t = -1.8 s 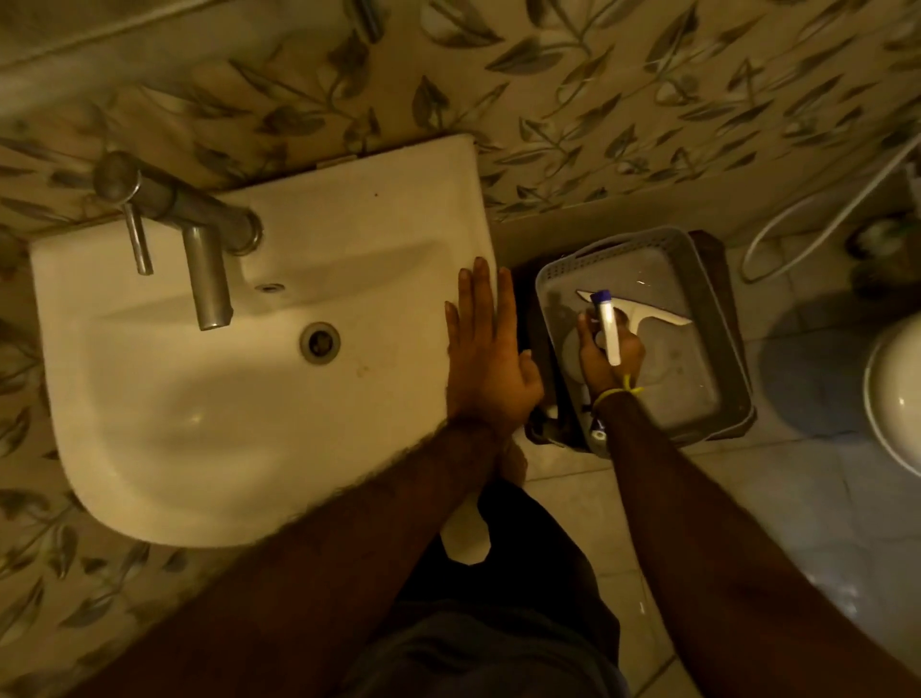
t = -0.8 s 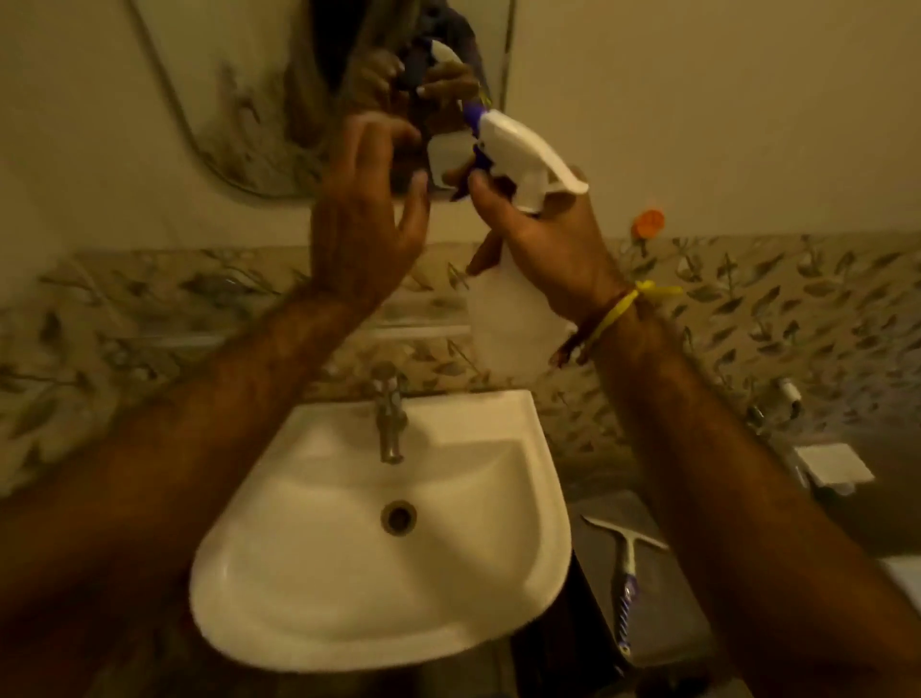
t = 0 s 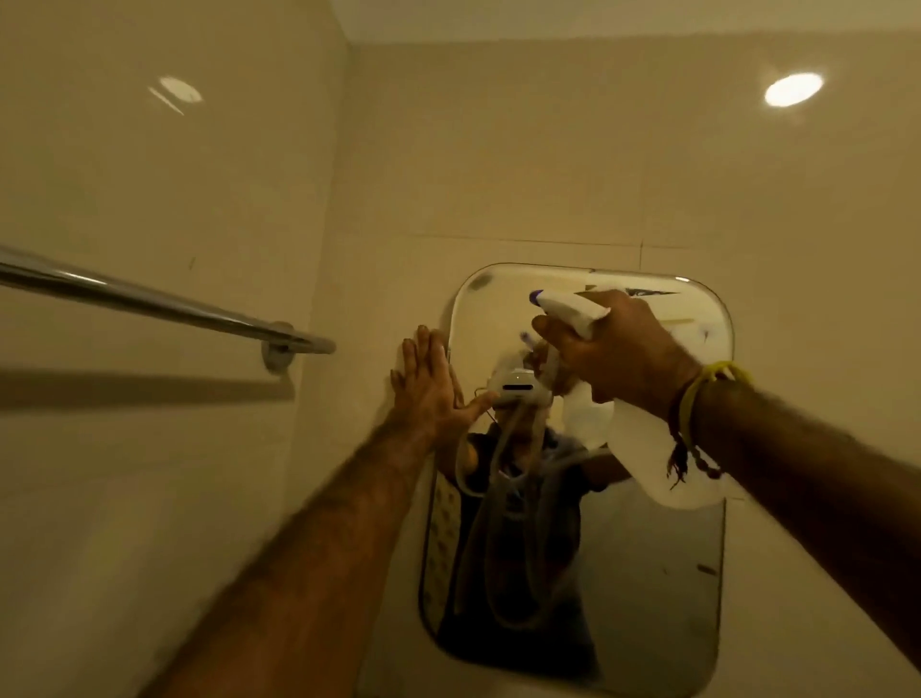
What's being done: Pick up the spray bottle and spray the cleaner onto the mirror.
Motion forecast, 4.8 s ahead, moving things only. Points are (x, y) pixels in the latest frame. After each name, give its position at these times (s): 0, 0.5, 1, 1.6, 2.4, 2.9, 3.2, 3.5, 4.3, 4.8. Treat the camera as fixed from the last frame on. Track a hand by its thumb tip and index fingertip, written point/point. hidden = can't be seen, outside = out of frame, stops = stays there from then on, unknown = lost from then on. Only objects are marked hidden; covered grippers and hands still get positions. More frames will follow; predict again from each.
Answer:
white spray bottle with blue nozzle: (640, 403) (693, 402) (804, 434) (621, 450) (659, 476) (614, 576) (583, 687) outside (687, 527) (737, 440)
left hand: (500, 396)/(433, 328) (505, 395)/(432, 331) (519, 415)/(434, 346) (468, 449)/(430, 358) (496, 487)/(430, 374) (457, 554)/(422, 422) (433, 605)/(408, 462) (433, 627)/(400, 475) (493, 463)/(435, 341) (502, 477)/(452, 346)
right hand: (538, 313)/(549, 323) (608, 307)/(612, 312) (741, 321)/(750, 333) (555, 347)/(563, 348) (599, 375)/(608, 387) (543, 479)/(549, 468) (478, 598)/(497, 617) outside (609, 446)/(621, 459) (688, 343)/(694, 355)

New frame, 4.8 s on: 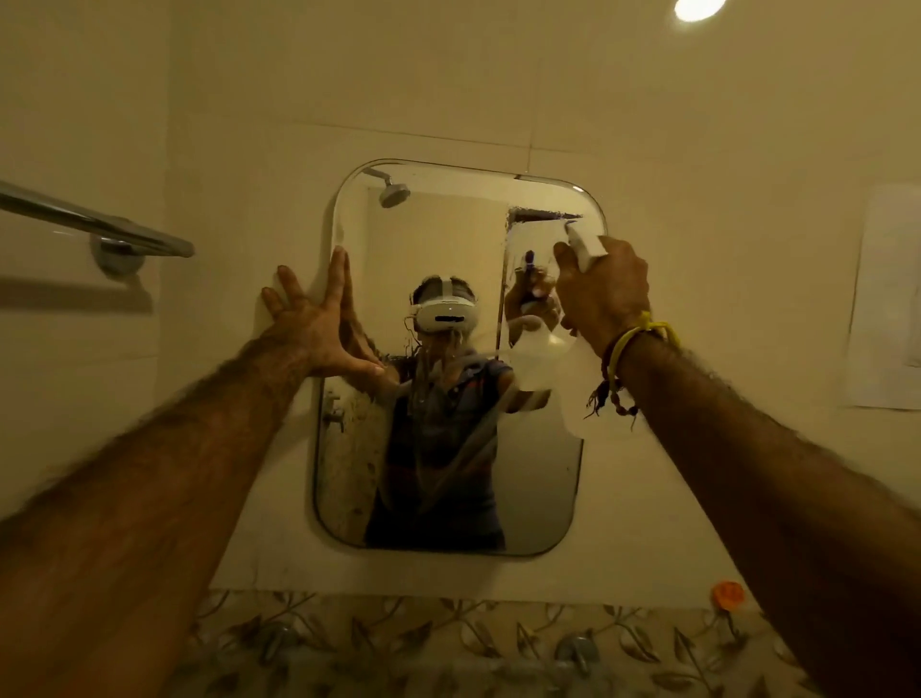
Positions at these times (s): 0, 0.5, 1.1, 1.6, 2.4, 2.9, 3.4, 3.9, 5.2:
white spray bottle with blue nozzle: (594, 334) (597, 391) (503, 436) (587, 488) (515, 622) (565, 560) (630, 433) (615, 550) (571, 679)
left hand: (387, 381)/(334, 250) (383, 384)/(335, 253) (373, 397)/(333, 267) (378, 416)/(329, 282) (385, 484)/(332, 359) (416, 465)/(339, 355) (422, 437)/(335, 334) (416, 450)/(334, 358) (358, 437)/(305, 401)
right hand: (558, 244)/(565, 256) (558, 306)/(565, 311) (449, 346)/(458, 347) (545, 407)/(555, 416) (431, 567)/(444, 566) (502, 489)/(508, 485) (581, 348)/(593, 360) (564, 456)/(573, 460) (528, 565)/(537, 584)

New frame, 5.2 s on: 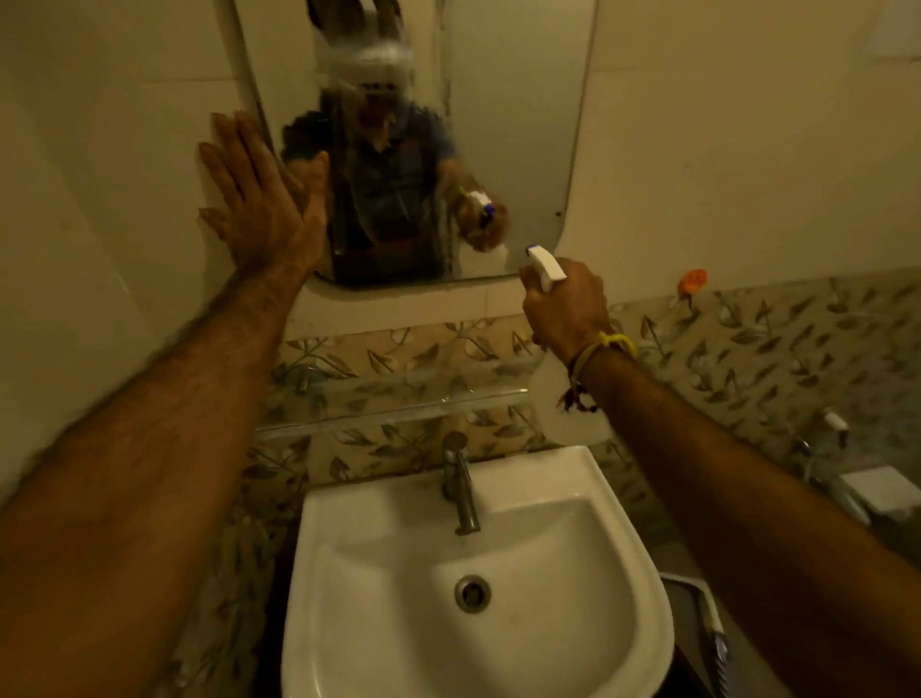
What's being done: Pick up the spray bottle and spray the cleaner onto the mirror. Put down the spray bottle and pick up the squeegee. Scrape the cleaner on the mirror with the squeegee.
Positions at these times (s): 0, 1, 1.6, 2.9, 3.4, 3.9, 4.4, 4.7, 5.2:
white spray bottle with blue nozzle: (563, 353) (797, 651) (681, 590) (669, 591) (669, 591) (669, 591) hidden hidden hidden
white and blue squeegee: (709, 612) (709, 612) (709, 612) (710, 605) (761, 540) (679, 339) (460, 130) outside outside
left hand: (323, 157)/(241, 130) (669, 569)/(609, 520) (659, 582)/(613, 521) (662, 577)/(616, 518) (674, 563)/(613, 518) (597, 459)/(602, 425) (323, 181)/(298, 128) outside outside
right hand: (526, 267)/(534, 284) (790, 567)/(792, 568) (674, 544)/(681, 541) (723, 592)/(725, 606) (780, 536)/(778, 544) (700, 379)/(700, 384) (471, 172)/(472, 161) outside outside

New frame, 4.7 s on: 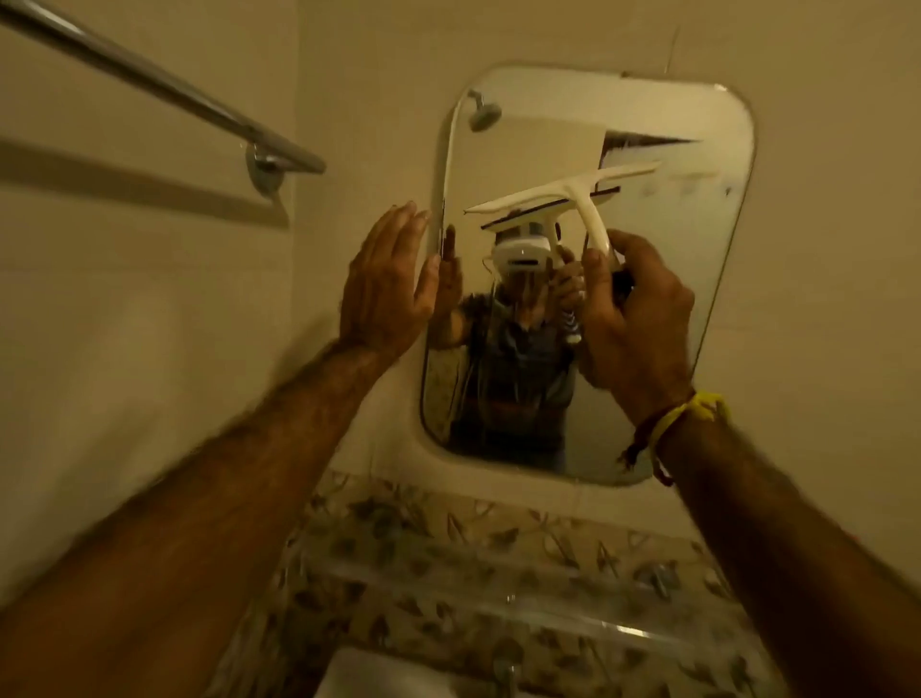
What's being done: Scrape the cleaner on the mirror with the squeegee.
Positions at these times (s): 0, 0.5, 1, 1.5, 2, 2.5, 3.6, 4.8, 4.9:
white and blue squeegee: (590, 219) (544, 97) (529, 175) (557, 188) (575, 147) (604, 132) (727, 145) (601, 158) (587, 172)
left hand: (432, 255)/(421, 209) (457, 193)/(418, 136) (429, 184)/(414, 140) (442, 200)/(427, 148) (465, 205)/(440, 148) (472, 210)/(448, 149) (483, 220)/(465, 153) (455, 208)/(443, 151) (448, 201)/(432, 151)
right hand: (593, 249)/(596, 234) (541, 122)/(553, 79) (522, 226)/(535, 171) (542, 232)/(558, 178) (557, 183)/(578, 126) (575, 165)/(613, 109) (700, 156)/(744, 112) (567, 181)/(608, 130) (550, 199)/(587, 148)

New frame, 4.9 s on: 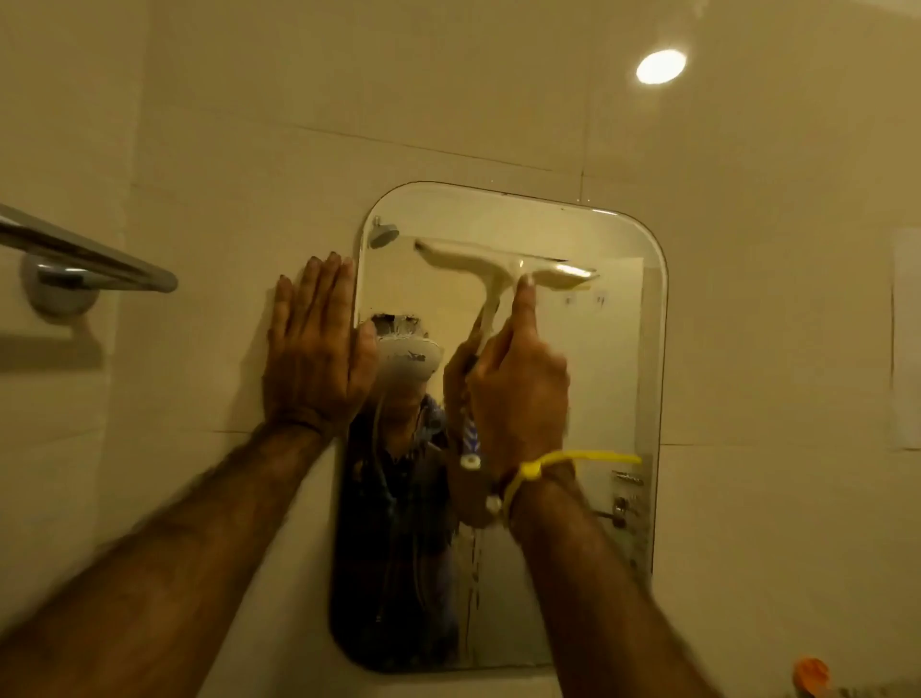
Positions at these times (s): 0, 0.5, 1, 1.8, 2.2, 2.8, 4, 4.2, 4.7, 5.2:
white and blue squeegee: (517, 288) (458, 308) (416, 380) (500, 363) (527, 368) (617, 339) (578, 390) (543, 392) (427, 437) (441, 450)
left hand: (363, 321)/(338, 260) (345, 330)/(312, 270) (368, 343)/(317, 270) (382, 352)/(350, 284) (390, 356)/(350, 286) (401, 368)/(371, 293) (392, 397)/(374, 320) (383, 387)/(358, 314) (366, 383)/(336, 312) (372, 390)/(346, 318)
right hand: (498, 322)/(535, 267) (451, 353)/(470, 286) (419, 441)/(427, 371) (483, 412)/(514, 356) (516, 412)/(543, 359) (612, 359)/(638, 319) (553, 413)/(596, 372) (514, 426)/(563, 380) (423, 508)/(432, 438) (435, 518)/(449, 447)

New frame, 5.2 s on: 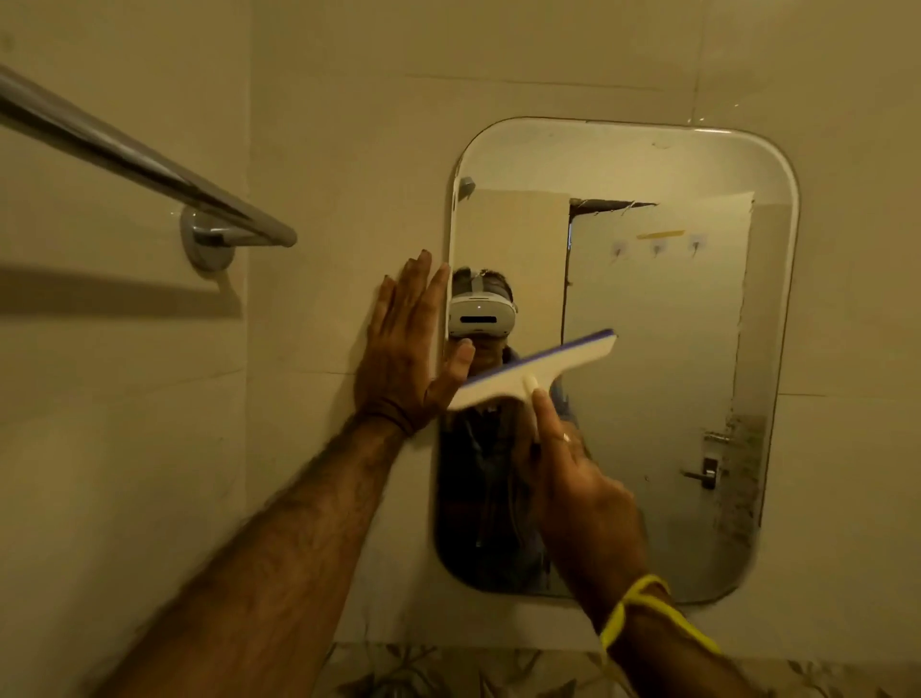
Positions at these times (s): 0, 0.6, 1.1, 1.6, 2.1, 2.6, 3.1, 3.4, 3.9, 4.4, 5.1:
white and blue squeegee: (535, 391) (570, 328) (652, 335) (742, 385) (700, 451) (674, 400) (536, 358) (527, 451) (569, 434) (633, 388) (689, 469)
left hand: (466, 334)/(439, 265) (478, 355)/(448, 278) (508, 351)/(460, 277) (513, 355)/(459, 278) (514, 359)/(460, 282) (491, 378)/(452, 306) (462, 393)/(415, 325) (467, 402)/(419, 328) (456, 396)/(434, 334) (476, 401)/(442, 335) (477, 405)/(441, 333)
right hand: (530, 455)/(543, 388) (549, 387)/(586, 322) (631, 369)/(671, 315) (724, 419)/(760, 369) (677, 488)/(724, 439) (650, 436)/(696, 388) (535, 410)/(553, 344) (542, 514)/(537, 449) (565, 494)/(580, 435) (609, 426)/(649, 381) (676, 509)/(718, 465)

